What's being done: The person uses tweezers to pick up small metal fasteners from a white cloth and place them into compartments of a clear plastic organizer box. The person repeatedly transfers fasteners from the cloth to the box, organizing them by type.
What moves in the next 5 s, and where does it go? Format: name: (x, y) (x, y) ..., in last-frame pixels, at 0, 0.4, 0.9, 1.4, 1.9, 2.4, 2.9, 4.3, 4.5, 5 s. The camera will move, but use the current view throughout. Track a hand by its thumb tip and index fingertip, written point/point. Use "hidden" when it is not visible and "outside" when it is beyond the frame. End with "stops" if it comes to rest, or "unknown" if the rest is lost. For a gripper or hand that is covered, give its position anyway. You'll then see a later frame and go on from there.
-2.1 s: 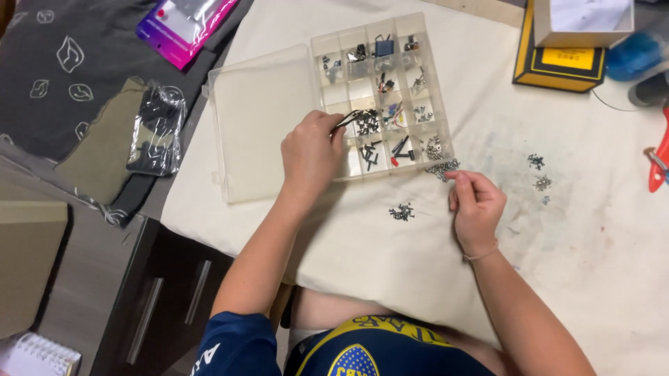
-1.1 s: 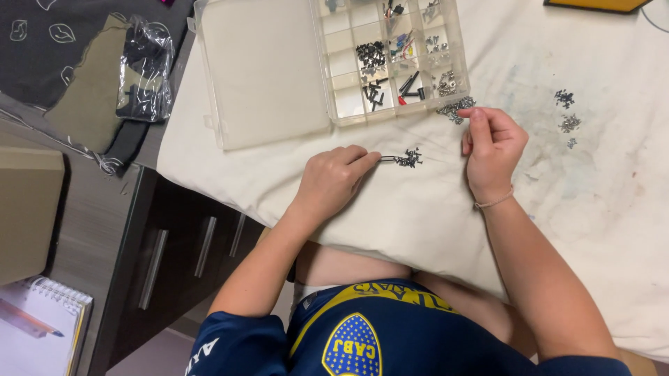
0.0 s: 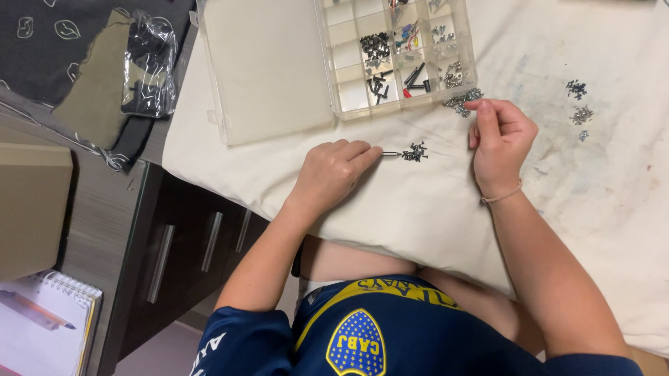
black metal tweezers: (386, 155) (354, 52) (356, 40) (395, 150) (394, 154) (390, 153) (388, 154) (379, 148) (359, 66) (393, 133)
left hand: (370, 154)/(378, 152) (347, 63)/(354, 56) (347, 51)/(352, 36) (381, 156)/(388, 148) (383, 157)/(388, 153) (379, 156)/(383, 150) (378, 158)/(380, 153) (367, 153)/(372, 147) (348, 75)/(349, 70) (386, 142)/(388, 132)

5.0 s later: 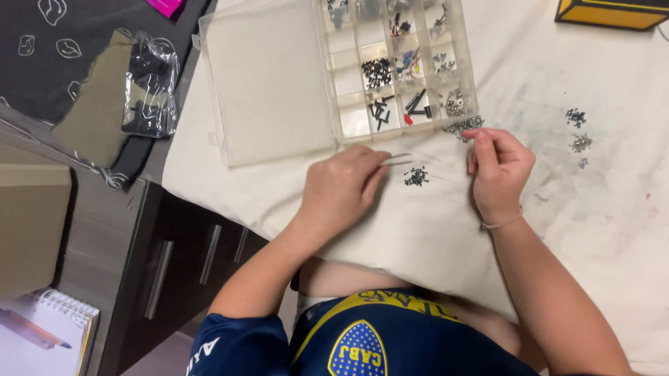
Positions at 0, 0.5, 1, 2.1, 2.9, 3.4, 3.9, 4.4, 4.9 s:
black metal tweezers: (392, 160) (391, 176) (386, 177) (403, 184) (397, 180) (399, 183) (389, 162) (352, 81) (489, 197)
left hand: (386, 168)/(387, 158) (382, 182)/(383, 176) (378, 181)/(379, 174) (394, 189)/(396, 181) (389, 186)/(390, 179) (390, 189)/(392, 182) (380, 169)/(383, 162) (352, 89)/(352, 77) (452, 202)/(468, 207)
right hand: (479, 132)/(466, 133) (482, 129)/(467, 131) (481, 131)/(467, 131) (481, 131)/(467, 132) (482, 131)/(467, 133) (482, 131)/(467, 132) (483, 130)/(468, 132) (479, 136)/(466, 137) (497, 195)/(482, 190)

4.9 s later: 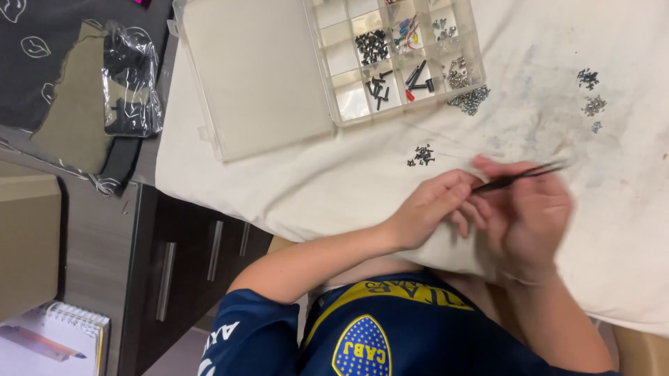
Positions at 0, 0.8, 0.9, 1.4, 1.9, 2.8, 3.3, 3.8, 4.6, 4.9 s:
black metal tweezers: (507, 181) (452, 149) (451, 140) (424, 60) (450, 146) (414, 45) (459, 143) (451, 150) (470, 135) (452, 80)
left hand: (467, 188)/(484, 191) (481, 278)/(523, 252) (482, 274)/(524, 244) (479, 281)/(522, 231) (486, 273)/(527, 225) (482, 278)/(518, 234) (466, 286)/(514, 259) (471, 282)/(517, 252) (462, 282)/(505, 262) (462, 281)/(512, 265)
right hand: (518, 178)/(499, 173) (459, 148)/(447, 145) (458, 142)/(447, 135) (427, 62)/(416, 40) (454, 148)/(450, 143) (415, 42)/(410, 39) (460, 148)/(457, 137) (453, 151)/(449, 147) (457, 135)/(460, 126) (439, 80)/(441, 69)

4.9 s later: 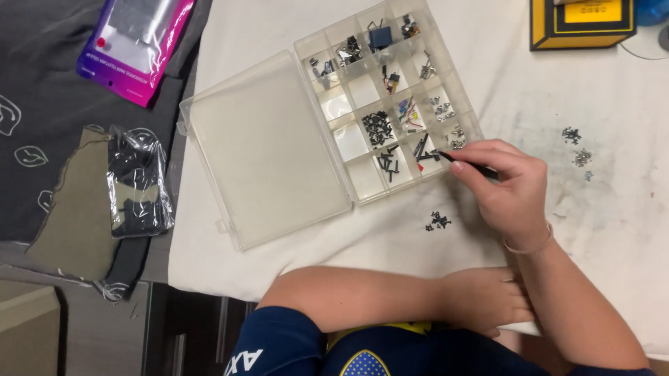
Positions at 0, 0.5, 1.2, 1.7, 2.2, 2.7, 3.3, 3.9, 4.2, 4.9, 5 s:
black metal tweezers: (466, 163) (468, 187) (465, 221) (457, 190) (467, 227) (430, 222) (484, 204) (476, 224) (476, 223) (437, 148) (412, 132)
left hand: (494, 336)/(540, 315) (516, 321)/(535, 323) (516, 316)/(550, 310) (507, 328)/(542, 323) (510, 324)/(545, 324) (511, 327)/(521, 329) (519, 323)/(551, 328) (525, 322)/(553, 315) (527, 318)/(554, 315) (525, 336)/(549, 331) (519, 342)/(541, 330)
right hand: (453, 163)/(453, 153) (466, 188)/(466, 177) (465, 220)/(460, 216) (458, 189)/(457, 186) (432, 208)/(438, 198) (409, 197)/(410, 203) (472, 221)/(480, 194) (472, 224)/(462, 213) (470, 223)/(460, 216) (435, 145)/(421, 142) (409, 129)/(394, 127)

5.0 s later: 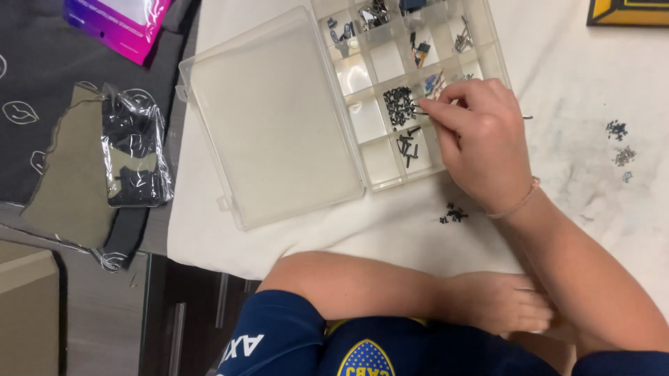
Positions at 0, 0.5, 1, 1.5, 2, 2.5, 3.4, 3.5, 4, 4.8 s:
black metal tweezers: (440, 111) (487, 214) (493, 215) (500, 221) (452, 118) (485, 224) (455, 127) (436, 106) (484, 216) (488, 221)
left hand: (522, 337)/(547, 327) (532, 319)/(564, 314) (527, 317)/(559, 315) (522, 314)/(553, 314) (527, 341)/(556, 331) (530, 324)/(549, 318) (529, 340)/(566, 333) (532, 328)/(545, 329) (538, 319)/(565, 311) (538, 318)/(567, 304)
right hand: (437, 107)/(419, 103) (490, 215)/(483, 204) (494, 216)/(490, 207) (497, 219)/(491, 214) (459, 118)/(442, 107) (487, 223)/(480, 215) (454, 122)/(447, 119) (433, 104)/(420, 101) (490, 217)/(482, 213) (487, 219)/(480, 216)

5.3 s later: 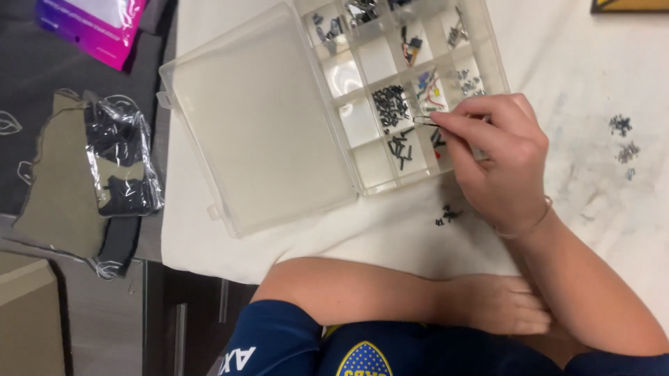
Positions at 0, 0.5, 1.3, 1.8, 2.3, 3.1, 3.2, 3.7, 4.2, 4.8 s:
black metal tweezers: (441, 121) (482, 210) (476, 215) (458, 159) (482, 202) (473, 213) (473, 215) (456, 149) (490, 209) (475, 219)
left hand: (533, 327)/(550, 328) (538, 314)/(560, 314) (536, 316)/(556, 308) (530, 334)/(556, 331) (534, 319)/(551, 317) (534, 316)/(554, 308) (533, 315)/(552, 308) (533, 338)/(549, 330) (526, 320)/(532, 324) (538, 321)/(572, 321)
right hand: (445, 116)/(434, 116) (480, 207)/(473, 202) (474, 213)/(468, 208) (462, 158)/(453, 151) (483, 202)/(479, 194) (475, 213)/(467, 207) (475, 214)/(468, 209) (454, 145)/(446, 137) (493, 212)/(489, 200) (476, 222)/(470, 212)

